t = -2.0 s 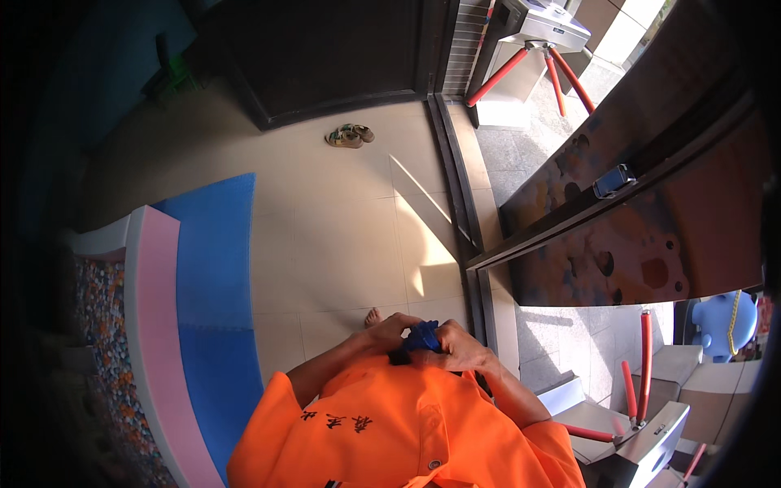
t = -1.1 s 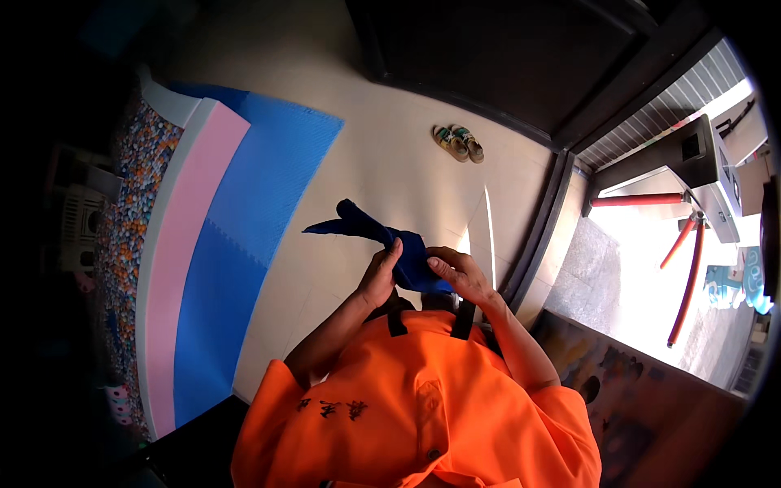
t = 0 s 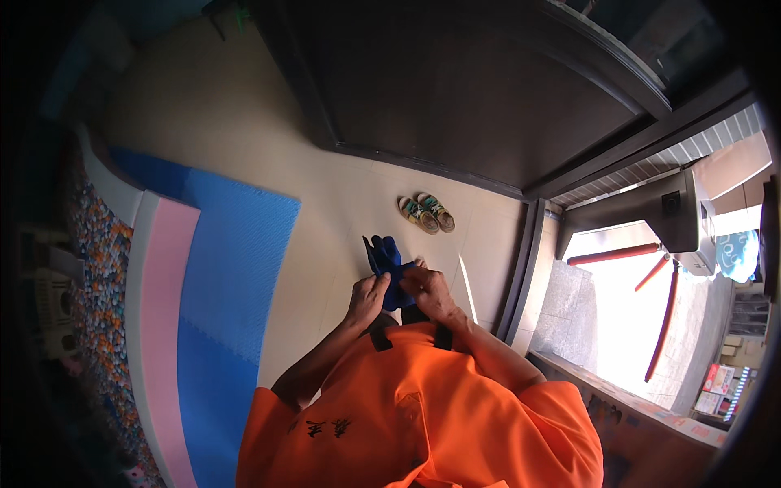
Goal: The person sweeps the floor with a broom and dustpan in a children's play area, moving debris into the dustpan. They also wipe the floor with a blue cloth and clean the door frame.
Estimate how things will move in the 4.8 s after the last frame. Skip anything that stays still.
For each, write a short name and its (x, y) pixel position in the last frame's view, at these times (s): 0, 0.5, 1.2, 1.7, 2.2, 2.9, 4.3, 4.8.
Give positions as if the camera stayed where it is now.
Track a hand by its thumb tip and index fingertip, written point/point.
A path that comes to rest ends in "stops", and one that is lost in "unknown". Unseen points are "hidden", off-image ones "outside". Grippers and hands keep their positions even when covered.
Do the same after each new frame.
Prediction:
blue cloth: (389, 268) (409, 207) (408, 186) (424, 140) (405, 171) (396, 153) (380, 135) (351, 126)
left hand: (385, 271)/(382, 288) (337, 196)/(350, 206) (351, 148)/(357, 159) (344, 128)/(355, 131) (339, 136)/(346, 136) (332, 141)/(337, 135) (301, 121)/(305, 116) (253, 107)/(255, 104)
right hand: (406, 279)/(408, 279) (479, 184)/(476, 186) (493, 162)/(488, 164) (493, 154)/(486, 145) (456, 149)/(463, 156) (471, 157)/(467, 141) (468, 130)/(462, 119) (432, 116)/(425, 104)

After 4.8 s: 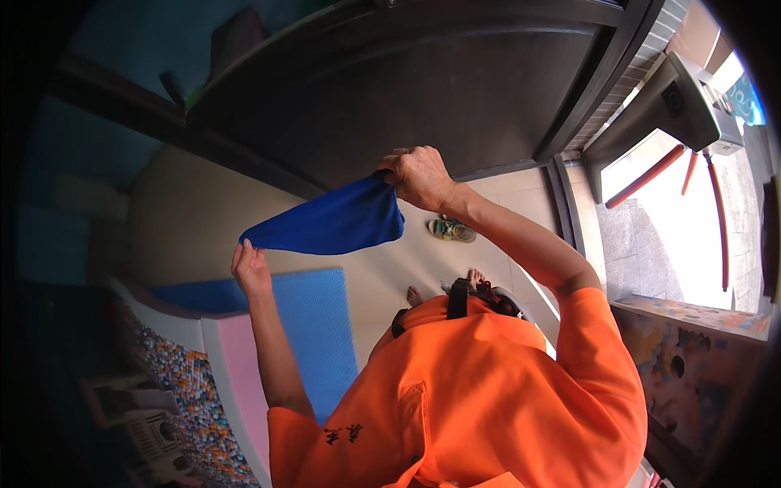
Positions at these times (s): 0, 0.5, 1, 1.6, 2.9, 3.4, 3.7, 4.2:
blue cloth: (332, 222) (306, 238) (319, 246) (387, 253) (358, 301) (372, 285) stops
left hand: (246, 244)/(245, 239) (226, 273)/(224, 269) (246, 288)/(248, 286) (316, 267)/(341, 237) (344, 289)/(351, 291) (357, 276)/(363, 278) stops
right hand: (394, 178)/(382, 170) (365, 179)/(352, 174) (368, 178)/(362, 177) (388, 178)/(389, 184) (438, 12)/outside stops

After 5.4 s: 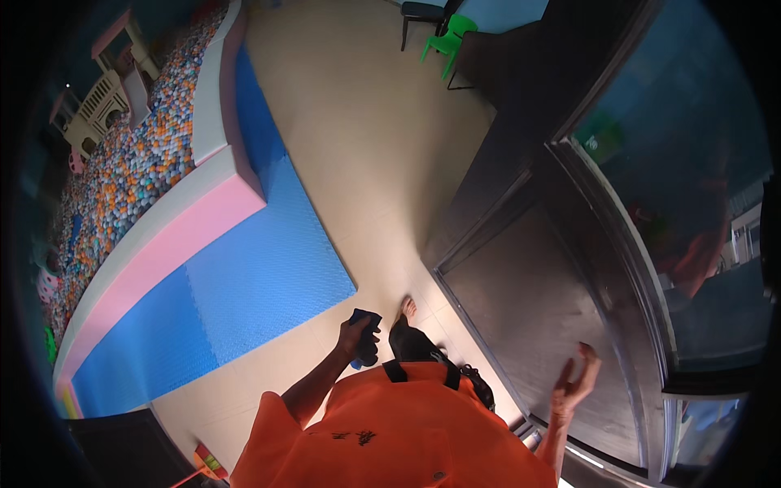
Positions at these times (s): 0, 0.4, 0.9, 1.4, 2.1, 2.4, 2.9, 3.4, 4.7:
blue cloth: (365, 337) (381, 224) (373, 135) (396, 91) (489, 98) (514, 98) (551, 108) (589, 133) (590, 135)
left hand: (369, 319)/(375, 321) (381, 220)/(384, 200) (373, 129)/(381, 128) (405, 79)/(400, 88) (489, 102)/(487, 105) (514, 100)/(514, 104) (537, 103)/(539, 108) (571, 133)/(577, 139) (582, 132)/(584, 136)
right hand: (579, 366)/(585, 351) (442, 238)/(440, 232) (411, 145)/(410, 143) (420, 108)/(421, 110) (488, 120)/(493, 122) (503, 111)/(507, 115) (523, 100)/(523, 103) (566, 136)/(571, 140) (574, 130)/(571, 133)

